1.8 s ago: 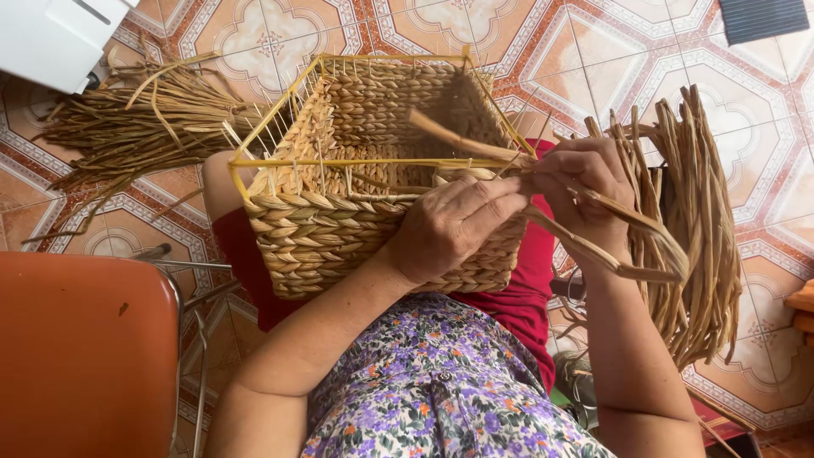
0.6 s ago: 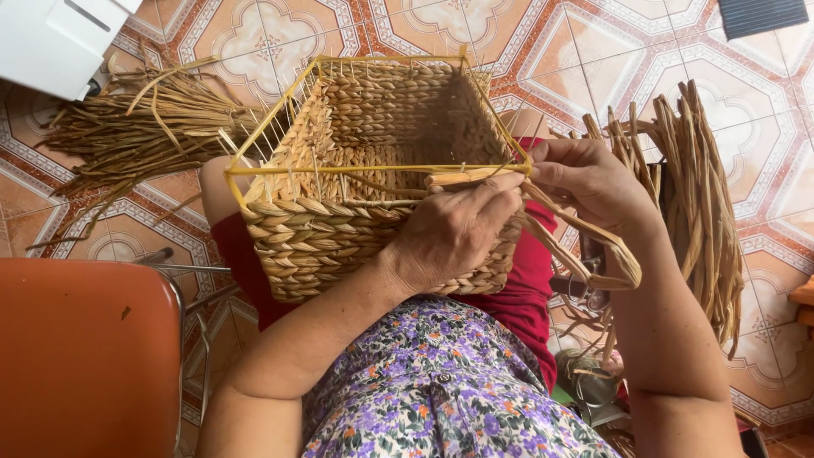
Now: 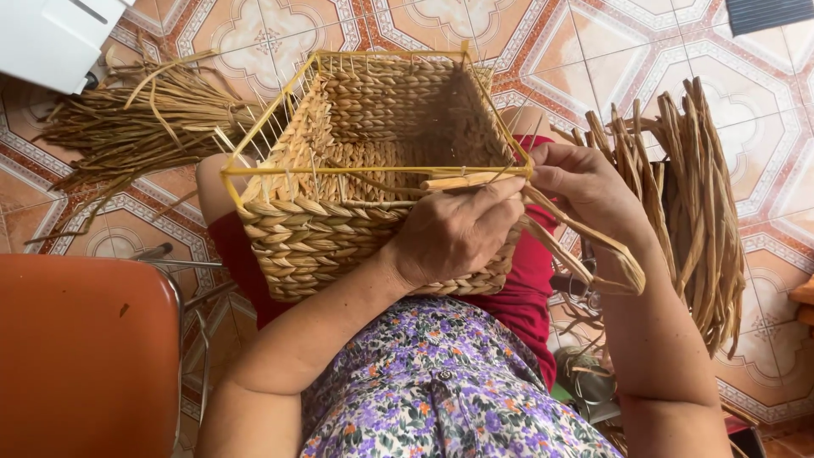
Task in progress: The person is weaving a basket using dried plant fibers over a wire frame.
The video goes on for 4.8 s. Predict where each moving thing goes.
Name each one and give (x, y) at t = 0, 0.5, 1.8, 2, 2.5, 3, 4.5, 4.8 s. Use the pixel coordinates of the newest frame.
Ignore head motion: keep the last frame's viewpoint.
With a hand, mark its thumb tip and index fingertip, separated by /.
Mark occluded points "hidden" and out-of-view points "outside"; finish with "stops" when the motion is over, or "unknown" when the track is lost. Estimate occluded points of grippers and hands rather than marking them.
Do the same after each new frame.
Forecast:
woven basket with yellow wire frame: (376, 178) (376, 177) (391, 187) (390, 178) (385, 178) (392, 179) (391, 161) (362, 171)
dried fiber strand: (604, 239) (611, 220) (601, 152) (670, 157) (605, 164) (692, 149) (388, 195) (369, 202)
dried fiber strand: (560, 252) (555, 246) (579, 256) (579, 256) (579, 256) hidden (297, 223) (293, 226)
left hand: (509, 221)/(515, 202) (517, 232)/(515, 204) (506, 196)/(506, 164) (495, 178)/(486, 169) (489, 189)/(497, 145) (572, 160)/(497, 176) (239, 166)/(236, 158) (241, 163)/(231, 159)
right hand: (536, 169)/(530, 170) (539, 167)/(528, 165) (634, 142)/(629, 143) (754, 152)/(754, 154) (654, 194)/(642, 197) (580, 139)/(575, 133) (530, 196)/(543, 177) (438, 206)/(427, 185)

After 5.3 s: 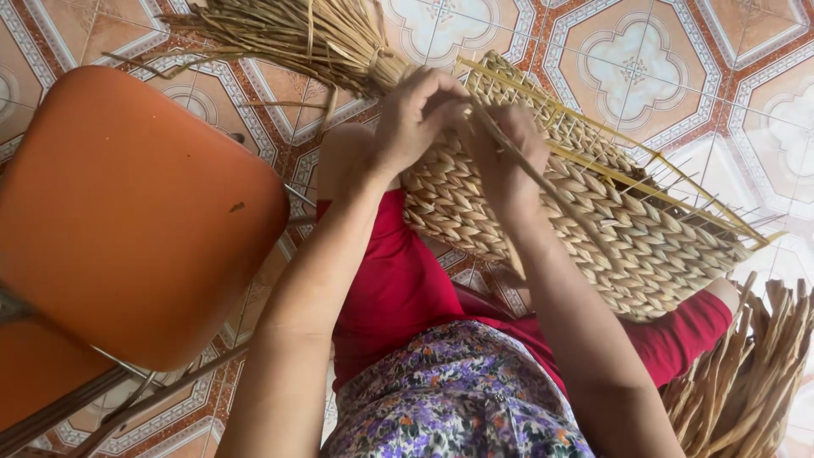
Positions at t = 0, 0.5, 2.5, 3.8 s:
woven basket with yellow wire frame: (572, 191) (567, 186) (581, 184) (565, 175)
dried fiber strand: (541, 181) (535, 137) (539, 157) (574, 172)
dried fiber strand: (511, 248) (482, 200) (512, 192) (474, 199)
left hand: (467, 104)/(461, 98) (478, 116)/(481, 111) (436, 87)/(442, 74) (455, 112)/(455, 104)
right hand: (473, 124)/(485, 118) (541, 148)/(554, 114) unknown

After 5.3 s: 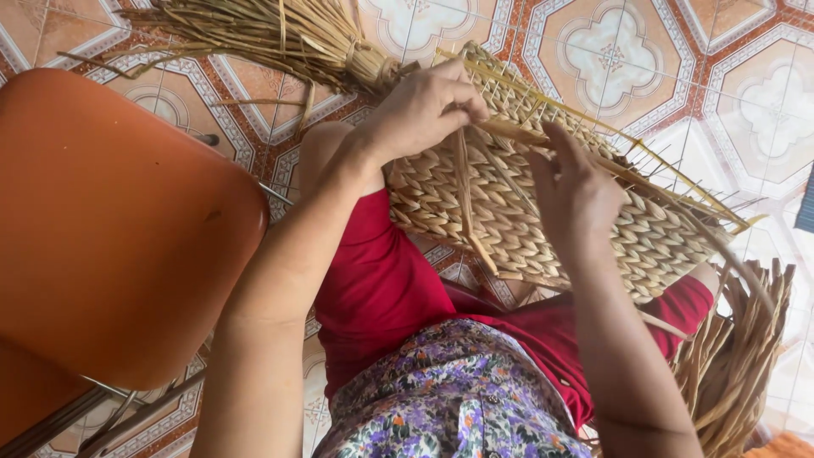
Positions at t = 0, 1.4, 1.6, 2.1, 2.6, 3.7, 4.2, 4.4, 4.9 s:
dried fiber strand: (466, 204) (469, 206) (473, 167) (542, 123) (585, 99) (487, 207) (536, 159) (523, 165) (502, 214)
long dried fiber strand: (649, 191) (602, 245) (583, 227) (655, 237) (633, 197) (633, 284) (557, 231) (644, 129) (566, 167)
left hand: (475, 120)/(481, 117) (478, 102)/(472, 104) (478, 101)/(472, 101) (488, 110)/(477, 111) (488, 111)/(482, 114) (492, 114)/(499, 105) (499, 129)/(497, 131) (512, 116)/(499, 117) (513, 125)/(509, 131)
right hand: (531, 151)/(548, 123) (515, 199)/(556, 169) (466, 197)/(502, 145) (560, 167)/(559, 148) (531, 158)/(530, 127) (549, 187)/(566, 189) (552, 178)/(543, 172) (566, 161)/(559, 148) (528, 163)/(537, 155)

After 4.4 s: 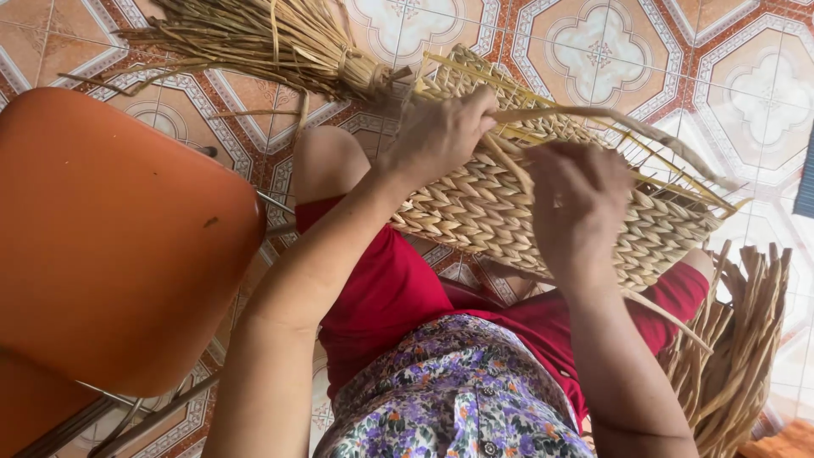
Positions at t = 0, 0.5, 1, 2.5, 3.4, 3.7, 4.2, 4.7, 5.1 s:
woven basket with yellow wire frame: (547, 176) (547, 177) (554, 173) (561, 183) (558, 179) (566, 175) (558, 178) stops
dried fiber strand: (509, 163) (492, 212) (493, 201) (577, 108) (534, 225) (522, 187) (567, 214) (565, 153) (567, 164)
long dried fiber strand: (623, 121) (550, 163) (546, 162) (568, 247) (591, 197) (629, 266) (662, 201) (531, 266) (541, 263)
left hand: (494, 116)/(482, 117) (497, 124)/(493, 130) (495, 110)/(491, 92) (516, 129)/(513, 129) (530, 125)/(521, 119) (529, 143)/(526, 126) (535, 133)/(525, 134) (537, 145)/(532, 148) (535, 131)/(538, 125)
right hand: (545, 155)/(537, 143) (511, 160)/(519, 151) (545, 174)/(568, 174) (513, 155)/(519, 147) (558, 183)/(584, 188) (531, 212)/(521, 192) (578, 151)/(575, 127) (571, 171)/(588, 153) (580, 183)/(606, 195)

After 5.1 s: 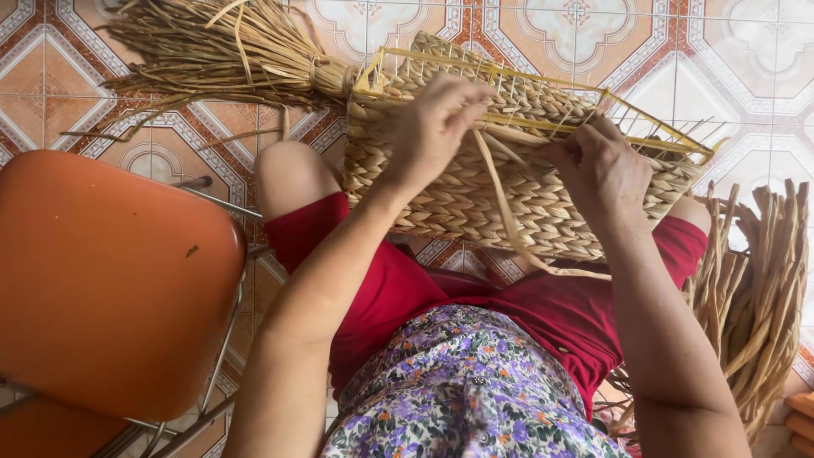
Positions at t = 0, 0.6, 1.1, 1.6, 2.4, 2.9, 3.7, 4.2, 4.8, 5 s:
woven basket with yellow wire frame: (515, 153) (518, 154) (519, 156) (518, 157) (515, 155) (513, 157) (506, 149) (505, 156) (498, 151) (496, 151)
dried fiber strand: (528, 137) (579, 168) (623, 136) (581, 167) (516, 215) (564, 155) (530, 155) (523, 164) (525, 117) (539, 115)
long dried fiber strand: (515, 242) (539, 218) (615, 143) (612, 228) (581, 209) (596, 237) (580, 235) (597, 262) (574, 242) (580, 251)
left hand: (484, 111)/(486, 104) (494, 120)/(485, 121) (510, 121)/(498, 128) (505, 125)/(502, 126) (511, 139)/(509, 116) (522, 157)/(516, 137) (507, 166)/(508, 151) (494, 161)/(499, 148) (491, 156)/(493, 136) (497, 148)/(497, 112)
right hand: (542, 154)/(573, 161) (507, 180)/(526, 160) (536, 157)/(538, 147) (502, 163)/(505, 160) (535, 170)/(554, 152) (610, 164)/(612, 160) (572, 119)/(559, 107) (537, 131)/(512, 128) (551, 84)/(550, 85) (570, 99)/(552, 92)

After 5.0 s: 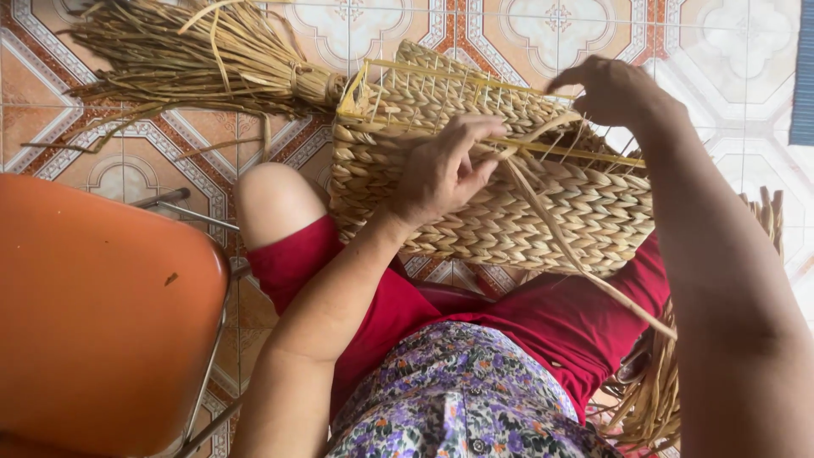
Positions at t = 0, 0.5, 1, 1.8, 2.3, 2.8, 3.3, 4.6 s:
woven basket with yellow wire frame: (496, 165) (506, 167) (512, 168) (510, 167) (521, 167) (533, 170) (506, 162) (508, 167)
dried fiber strand: (541, 130) hidden hidden (544, 108) (448, 145) (549, 153) (603, 176) (541, 217)
long dried fiber strand: (579, 261) (600, 262) (591, 264) (583, 242) (601, 258) (596, 196) (565, 213) hidden
left hand: (497, 162)/(497, 126) (481, 133)/(489, 123) (569, 152)/(569, 141) (521, 137)/(522, 124) (495, 139)/(506, 131) (555, 192)/(562, 174) (521, 154)/(530, 140) (536, 151)/(535, 143)
right hand: (568, 106)/(550, 98) (581, 152)/(565, 144) (591, 134)/(572, 140) (712, 203)/(683, 208) (642, 262)/(648, 257) (601, 225)/(631, 172) (580, 206)/(553, 201) (554, 172)/(560, 140)

